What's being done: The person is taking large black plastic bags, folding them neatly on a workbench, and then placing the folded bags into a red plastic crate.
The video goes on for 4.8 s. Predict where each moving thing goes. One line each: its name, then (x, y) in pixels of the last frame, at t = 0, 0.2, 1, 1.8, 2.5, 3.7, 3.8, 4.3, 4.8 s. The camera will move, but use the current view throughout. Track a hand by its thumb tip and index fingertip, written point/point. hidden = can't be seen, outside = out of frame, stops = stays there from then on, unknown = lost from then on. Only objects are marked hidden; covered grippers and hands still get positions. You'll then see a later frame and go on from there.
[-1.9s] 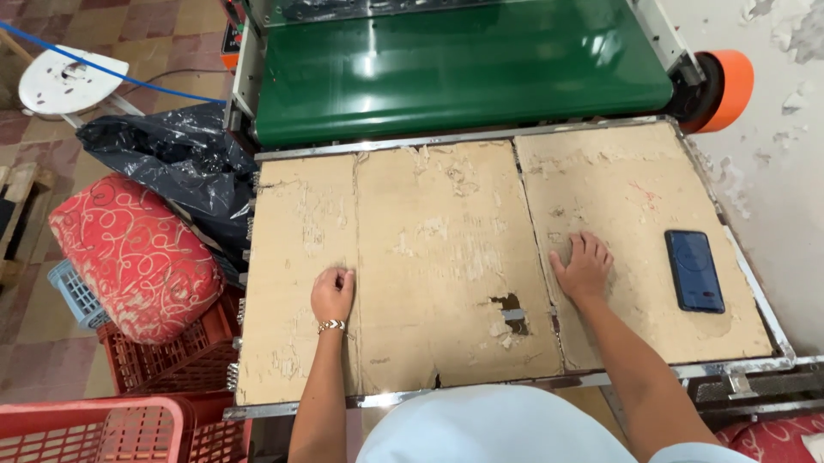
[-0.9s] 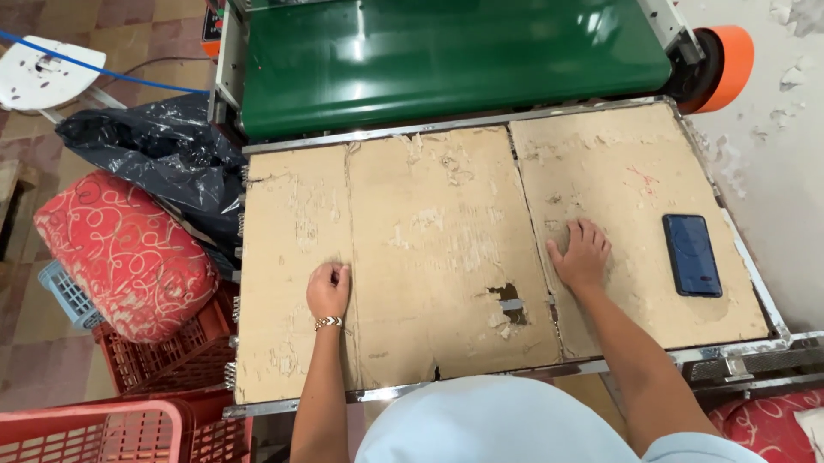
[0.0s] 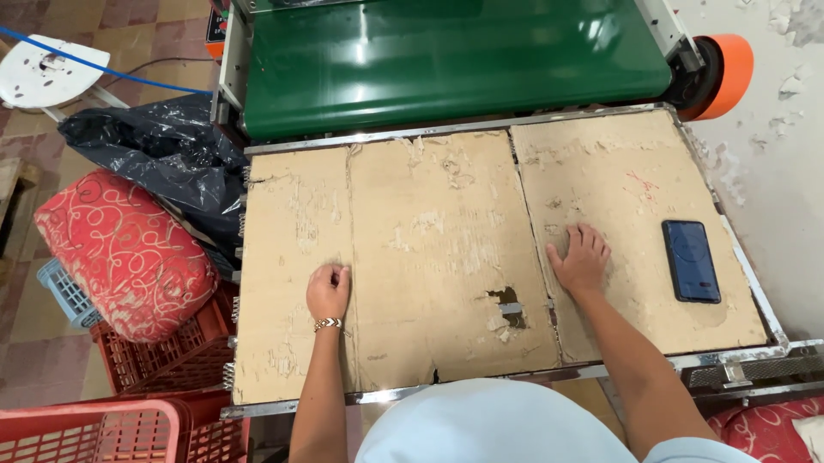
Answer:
left hand: (346, 268)/(341, 276) (346, 268)/(341, 276) (346, 268)/(341, 276) (346, 269)/(343, 278) (346, 271)/(344, 280) (354, 258)/(350, 258) (353, 268)/(349, 268) (354, 278)/(349, 281) (362, 282)/(356, 286)
right hand: (547, 243)/(570, 227) (547, 243)/(570, 226) (548, 242)/(570, 226) (469, 64)/outside (474, 77)/(497, 8) (509, 245)/(523, 222) stops

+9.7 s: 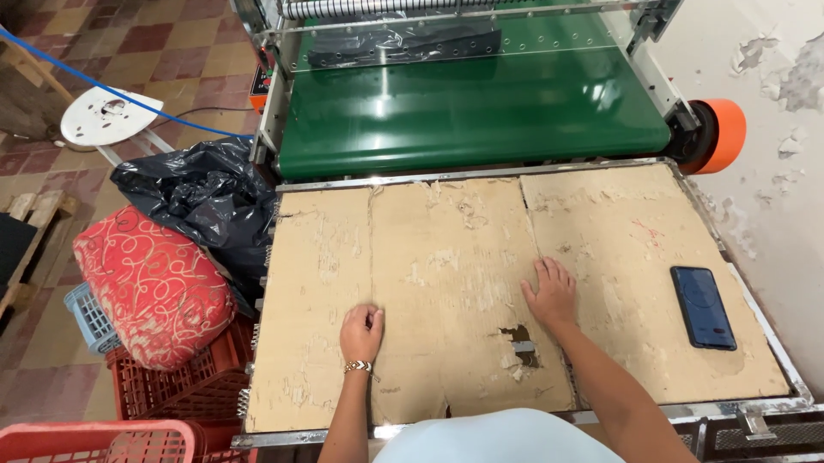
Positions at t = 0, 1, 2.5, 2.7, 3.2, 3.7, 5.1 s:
left hand: (381, 311)/(376, 316) (383, 315)/(380, 316) (560, 360)/(549, 361) (577, 376)/(566, 367) (587, 403)/(592, 373) (603, 411)/(597, 385) outside
right hand: (524, 281)/(537, 264) (570, 364)/(573, 349) (674, 300)/(729, 285) (672, 302)/(734, 291) outside outside unknown

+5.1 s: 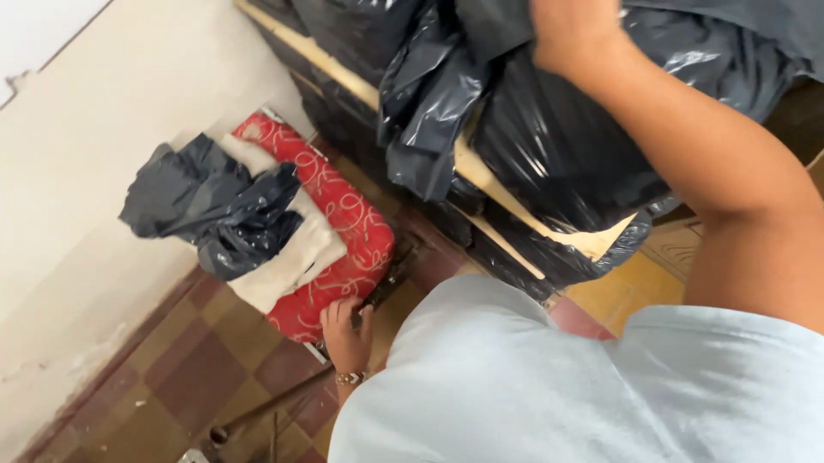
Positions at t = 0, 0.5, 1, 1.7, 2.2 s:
large black plastic bag: hidden hidden (699, 173) (636, 367) (655, 394)
left hand: (369, 308)/(361, 305) (382, 319)/(377, 318) (365, 397)/(354, 376) (455, 460)/(394, 445) outside

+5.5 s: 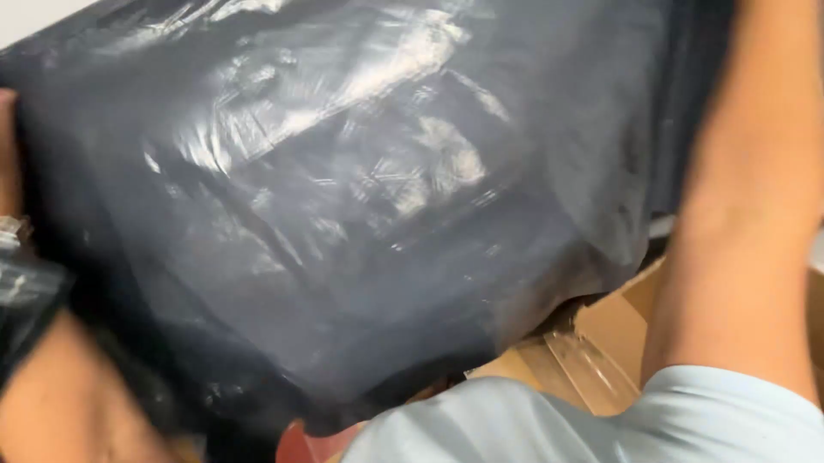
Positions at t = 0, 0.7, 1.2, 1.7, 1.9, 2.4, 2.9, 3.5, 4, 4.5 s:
large black plastic bag: (360, 193) (459, 169) (458, 171) (458, 171) (458, 171) (458, 171) hidden hidden hidden hidden
left hand: (24, 79)/(33, 96) (306, 239)/(302, 228) (314, 401)/(304, 404) outside outside outside outside outside outside outside
right hand: (636, 22)/outside (550, 68)/(566, 50) unknown

